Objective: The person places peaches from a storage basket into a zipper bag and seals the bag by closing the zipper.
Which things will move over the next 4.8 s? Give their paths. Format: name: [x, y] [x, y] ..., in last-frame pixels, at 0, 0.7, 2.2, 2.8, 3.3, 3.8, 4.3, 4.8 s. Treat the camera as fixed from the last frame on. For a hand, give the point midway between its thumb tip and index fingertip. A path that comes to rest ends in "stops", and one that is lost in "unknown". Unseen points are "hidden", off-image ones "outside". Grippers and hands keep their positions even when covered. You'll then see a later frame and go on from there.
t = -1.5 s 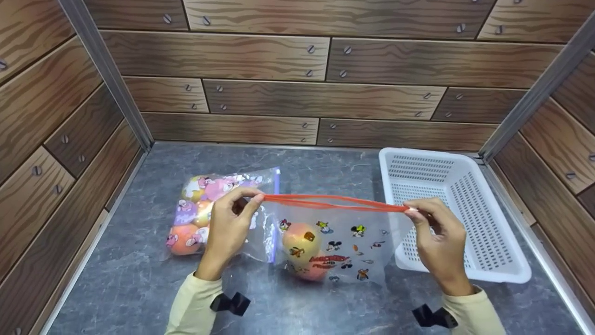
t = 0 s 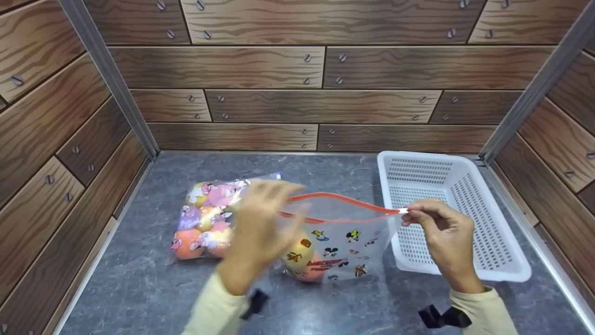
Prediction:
left hand: [316, 201] [407, 213] [364, 210] [322, 208] [295, 209] [286, 213] [287, 212] [280, 205]
right hand: [414, 214] [415, 214] [415, 212] [424, 211] [429, 212] [432, 215] [375, 195] [347, 208]

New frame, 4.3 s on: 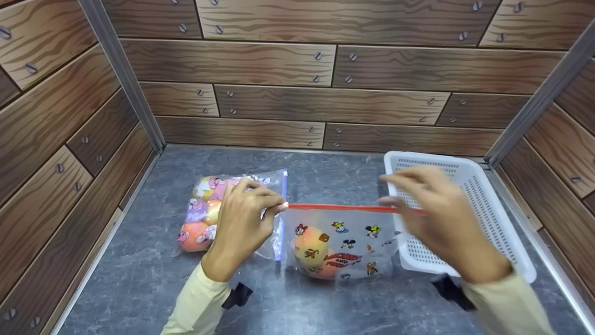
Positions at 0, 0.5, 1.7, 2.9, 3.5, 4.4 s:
clear cartoon-print bag with red zipper, containing peaches: [347, 243] [342, 239] [311, 195] [340, 231] [333, 222] [333, 227]
left hand: [297, 207] [290, 201] [288, 215] [341, 226] [325, 217] [329, 216]
right hand: [387, 193] [356, 205] [339, 159] [344, 225] [335, 215] [332, 215]

